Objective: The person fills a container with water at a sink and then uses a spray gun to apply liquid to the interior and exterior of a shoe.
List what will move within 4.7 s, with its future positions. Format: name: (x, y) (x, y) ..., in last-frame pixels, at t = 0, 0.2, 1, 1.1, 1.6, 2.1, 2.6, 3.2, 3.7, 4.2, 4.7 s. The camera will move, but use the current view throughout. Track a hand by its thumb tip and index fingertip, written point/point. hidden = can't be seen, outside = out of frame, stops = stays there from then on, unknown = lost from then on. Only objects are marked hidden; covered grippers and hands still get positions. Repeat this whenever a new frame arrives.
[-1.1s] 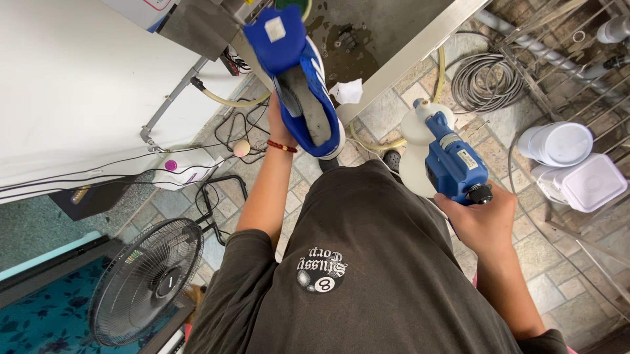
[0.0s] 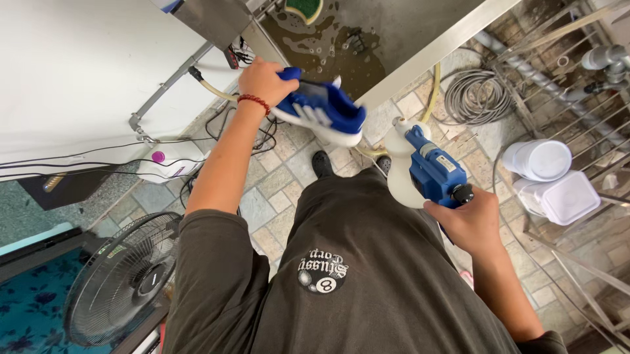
blue sneaker with white stripes: (313, 108) (320, 100) (320, 97) (322, 97) (328, 96) (330, 97) (335, 97) (327, 104) (329, 101) (338, 103) (337, 100)
blue spray gun with white bottle: (429, 167) (420, 167) (408, 160) (405, 159) (396, 163) (403, 168) (414, 160) (416, 157) (412, 154) (401, 155) (399, 158)
left hand: (295, 85)/(283, 72) (299, 83)/(284, 81) (306, 110)/(306, 78) (309, 110)/(309, 78) (312, 104)/(314, 73) (306, 83)/(308, 72) (324, 100)/(324, 69) (324, 108)/(315, 77) (323, 108)/(316, 74) (324, 118)/(326, 76) (317, 113)/(317, 70)
right hand: (429, 203)/(442, 197) (422, 204)/(434, 193) (414, 197)/(426, 183) (412, 195)/(424, 180) (409, 198)/(415, 171) (416, 204)/(424, 180) (426, 197)/(433, 171) (432, 195)/(442, 178) (427, 192)/(436, 177) (421, 193)/(432, 170) (417, 198)/(428, 171)

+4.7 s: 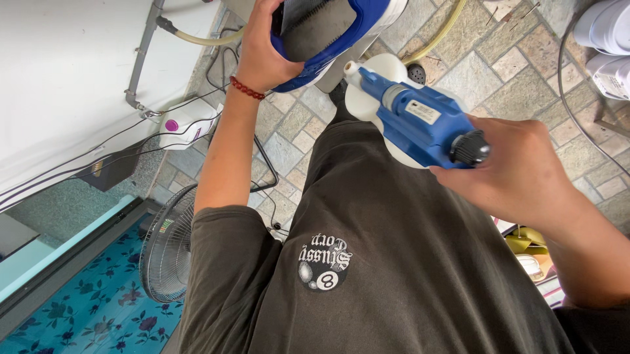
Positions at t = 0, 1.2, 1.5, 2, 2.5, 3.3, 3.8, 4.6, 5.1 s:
blue sneaker with white stripes: (325, 34) (329, 15) (326, 6) outside outside outside outside outside (315, 5)
blue spray gun with white bottle: (413, 118) (439, 142) (478, 132) (492, 138) (508, 136) (519, 126) (518, 139) (530, 139) (500, 142)
left hand: (304, 58)/outside (305, 42)/outside (305, 32)/outside (301, 15)/outside (304, 15)/outside outside (304, 7)/outside (307, 30)/outside (306, 45)/outside
right hand: (441, 173)/(456, 130) (460, 210)/(482, 172) (485, 204)/(505, 181) (494, 206)/(510, 179) (504, 204)/(518, 178) (508, 184)/(522, 158) (510, 197)/(515, 172) (512, 200)/(537, 169) (507, 203)/(516, 176)

